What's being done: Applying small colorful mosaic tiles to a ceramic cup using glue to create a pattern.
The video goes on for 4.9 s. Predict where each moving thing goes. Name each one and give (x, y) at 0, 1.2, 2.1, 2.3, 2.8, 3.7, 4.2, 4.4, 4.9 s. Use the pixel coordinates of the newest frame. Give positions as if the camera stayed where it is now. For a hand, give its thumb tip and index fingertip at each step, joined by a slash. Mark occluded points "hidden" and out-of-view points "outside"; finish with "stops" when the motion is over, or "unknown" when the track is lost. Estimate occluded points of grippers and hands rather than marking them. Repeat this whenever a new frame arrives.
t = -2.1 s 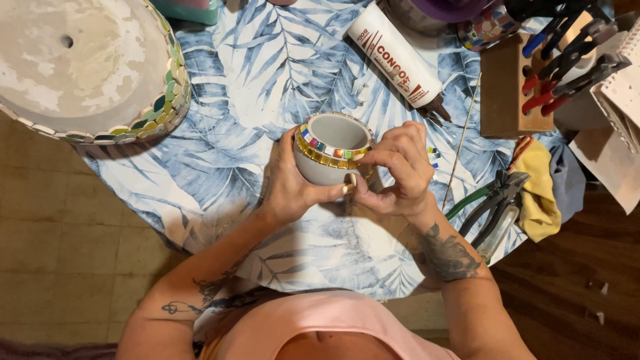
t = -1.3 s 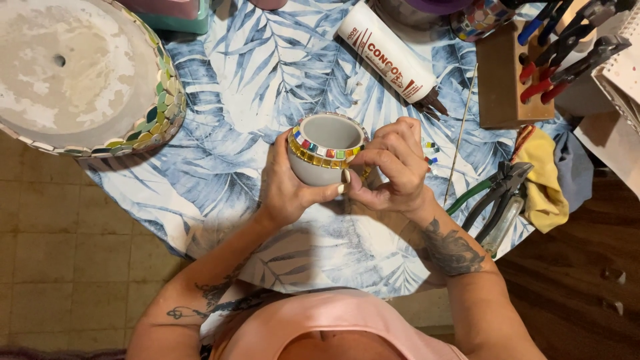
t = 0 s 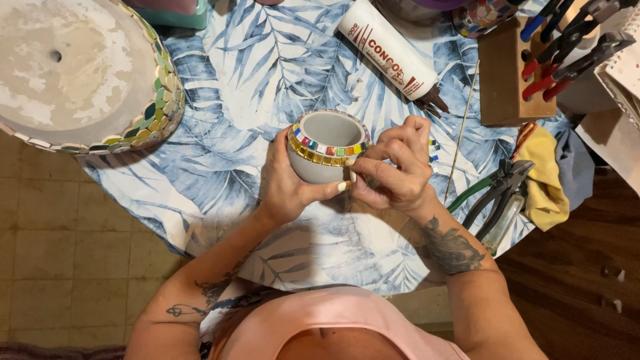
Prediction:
left hand: (345, 190)/(296, 126) (344, 189)/(297, 126) (346, 190)/(297, 126) (345, 191)/(298, 127) (343, 190)/(295, 127) (344, 190)/(296, 127) (345, 190)/(298, 127) (345, 189)/(298, 127) (344, 179)/(309, 123)
right hand: (351, 174)/(353, 169) (354, 173)/(355, 168) (347, 168)/(355, 162) (348, 168)/(355, 162) (357, 172)/(354, 174) (361, 169)/(354, 172) (365, 171)/(359, 170) (404, 156)/(396, 147) (387, 163)/(388, 154)

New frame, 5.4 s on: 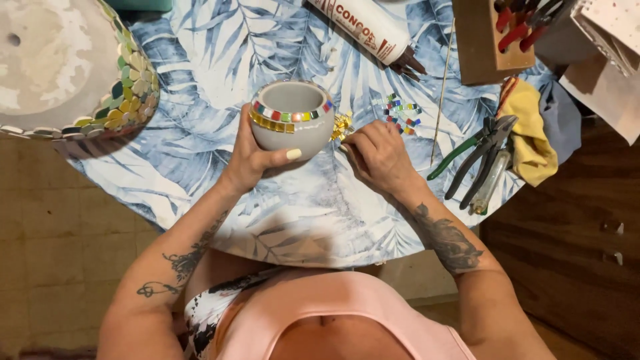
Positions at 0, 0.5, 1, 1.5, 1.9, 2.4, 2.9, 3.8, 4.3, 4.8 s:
small gold mosaic tile: hidden (360, 107) (299, 118) (305, 121) stops
right hand: (345, 142)/(348, 141) (362, 114)/(365, 101) (310, 126)/(311, 115) (310, 126)/(317, 113) (307, 122)/(313, 116) (305, 123)/(311, 117) (310, 134)/(312, 129) (312, 130)/(312, 127) (308, 127)/(316, 120) (307, 126)/(315, 120)

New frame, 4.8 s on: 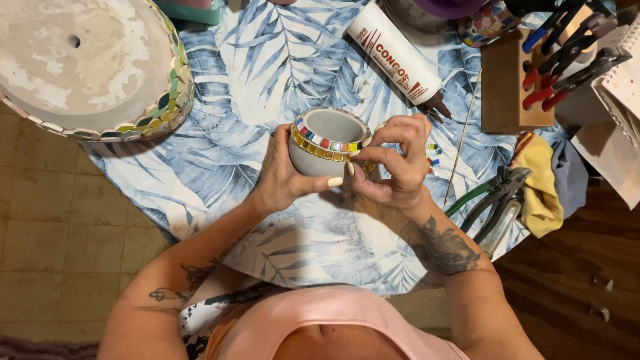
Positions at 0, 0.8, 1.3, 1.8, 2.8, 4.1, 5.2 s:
long thin wooden skewer: (463, 136) (463, 136) (463, 136) (463, 136) (511, 133) (487, 264) (463, 128)
right hand: (348, 161)/(355, 156) (350, 170)/(356, 165) (350, 169)/(355, 164) (351, 170)/(355, 165) (460, 182)/(461, 184) (373, 192)/(365, 179) (458, 151)/(472, 154)

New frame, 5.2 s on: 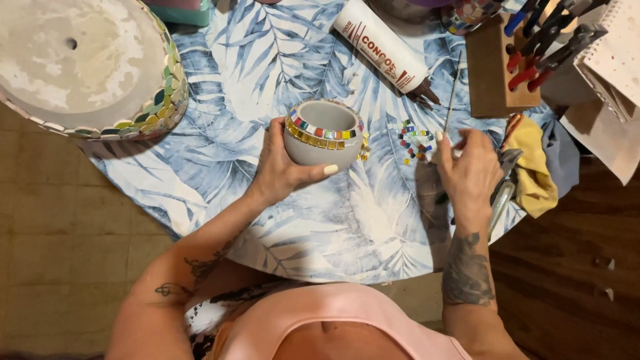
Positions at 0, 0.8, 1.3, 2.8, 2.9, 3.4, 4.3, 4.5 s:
right hand: (447, 135)/(461, 137) (350, 149)/(356, 142) (345, 148)/(352, 142) stops

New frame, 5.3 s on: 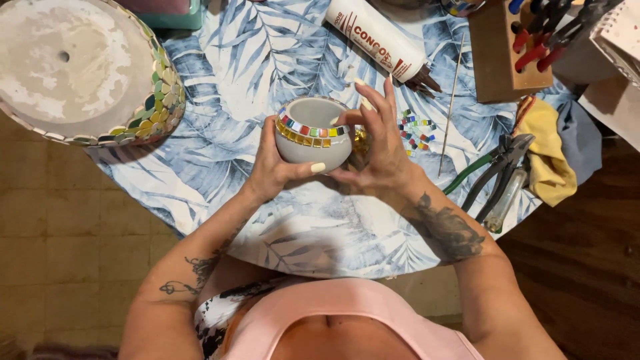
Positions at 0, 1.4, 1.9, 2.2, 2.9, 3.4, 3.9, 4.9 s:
small gold mosaic tile: (326, 143) (302, 148) (307, 150) (311, 151) stops
small gold mosaic tile: hidden hidden (363, 148) (328, 153) (312, 150) stops
left hand: (325, 173)/(297, 121) (324, 181)/(291, 122) (322, 181)/(285, 122) stops
right hand: (324, 169)/(361, 103) (365, 154)/(370, 146) (361, 150)/(370, 145) (327, 158)/(337, 150) (314, 155)/(322, 149) (314, 152)/(322, 149) (316, 151)/(322, 149) (332, 159)/(328, 160)

